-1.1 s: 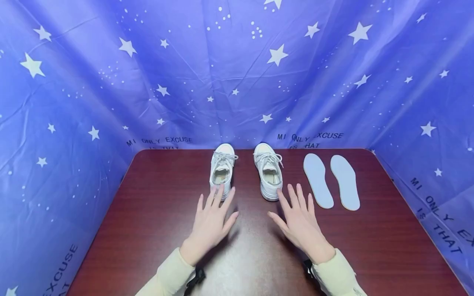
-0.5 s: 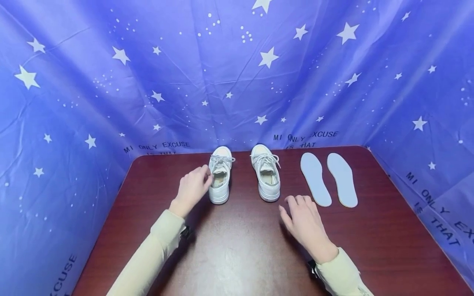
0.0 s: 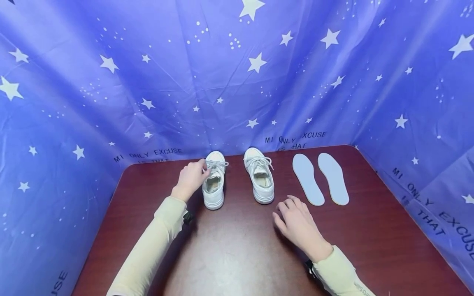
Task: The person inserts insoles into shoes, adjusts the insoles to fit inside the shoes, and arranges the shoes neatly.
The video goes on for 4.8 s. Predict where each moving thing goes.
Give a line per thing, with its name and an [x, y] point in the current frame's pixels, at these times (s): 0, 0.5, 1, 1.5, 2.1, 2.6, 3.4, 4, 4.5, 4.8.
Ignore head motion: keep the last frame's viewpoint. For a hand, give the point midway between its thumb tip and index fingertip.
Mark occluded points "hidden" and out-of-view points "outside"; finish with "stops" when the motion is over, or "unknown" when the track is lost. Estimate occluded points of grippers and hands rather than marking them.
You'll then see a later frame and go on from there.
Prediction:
white sneaker: [214, 180] [214, 181] [217, 187] [220, 195] [227, 206] [233, 221] [243, 229] [244, 231] stops
left hand: [213, 170] [210, 172] [212, 176] [216, 182] [221, 192] [229, 202] [243, 229] [247, 231] [255, 235] [256, 232]
right hand: [284, 213] [285, 216] [285, 217] [285, 218] [286, 220] [288, 221] [288, 219] [291, 215] stops

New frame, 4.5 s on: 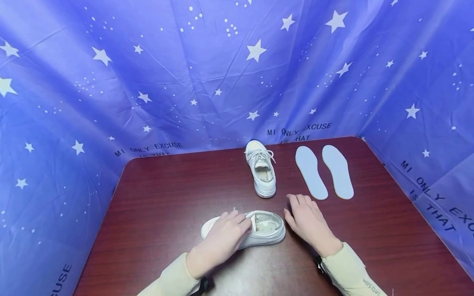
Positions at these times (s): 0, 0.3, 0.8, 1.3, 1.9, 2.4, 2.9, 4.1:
left hand: [254, 232] [256, 229] [260, 223] [263, 230] [255, 227] [246, 223] [249, 228] [249, 239]
right hand: [294, 204] [294, 208] [287, 215] [287, 217] [286, 217] [289, 218] stops

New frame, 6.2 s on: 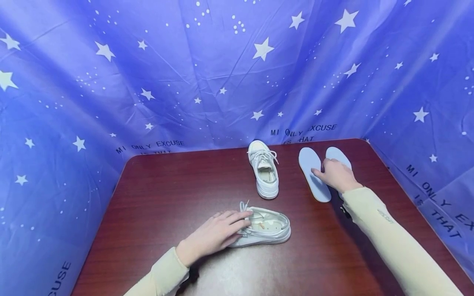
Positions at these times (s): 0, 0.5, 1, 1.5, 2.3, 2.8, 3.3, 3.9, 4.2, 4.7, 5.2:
pale gray insole: [314, 174] [314, 174] [315, 176] [314, 179] [304, 199] [304, 208] [301, 210] [297, 212] [290, 215] [276, 218] [277, 218]
left hand: [252, 231] [252, 231] [252, 232] [252, 233] [252, 225] [253, 224] [254, 223] stops
right hand: [326, 173] [317, 171] [321, 173] [317, 177] [310, 199] [304, 210] [297, 214] [290, 215] [286, 217] [275, 220] [290, 219]

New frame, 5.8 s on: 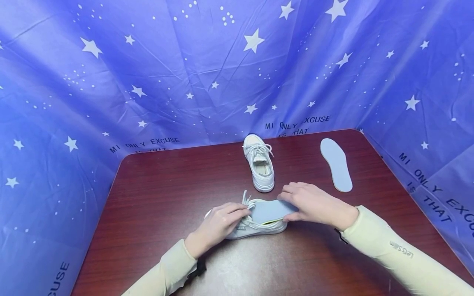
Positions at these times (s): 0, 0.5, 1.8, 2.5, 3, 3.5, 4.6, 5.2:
pale gray insole: [271, 210] [267, 212] [262, 213] stops
right hand: [289, 211] [288, 213] [270, 216] [270, 216] [284, 215] stops

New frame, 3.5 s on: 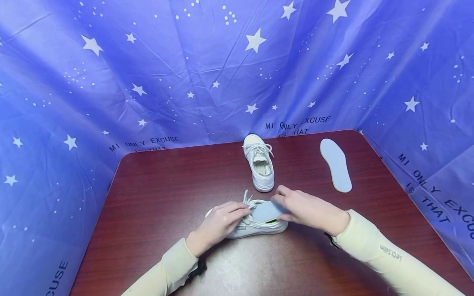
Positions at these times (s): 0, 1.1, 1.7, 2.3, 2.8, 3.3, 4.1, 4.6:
right hand: [283, 213] [286, 213] [285, 215] [278, 216] [276, 216] [275, 215] [292, 210] [291, 211]

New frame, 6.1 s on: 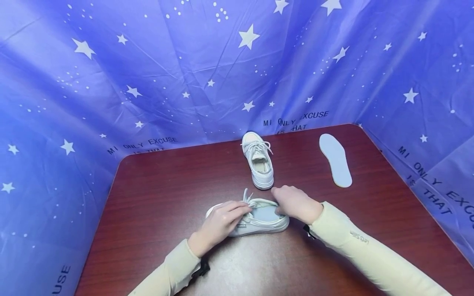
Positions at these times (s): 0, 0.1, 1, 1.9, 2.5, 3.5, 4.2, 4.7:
right hand: [284, 208] [284, 207] [283, 204] [288, 230] [281, 228] [276, 214] [287, 202] [295, 203]

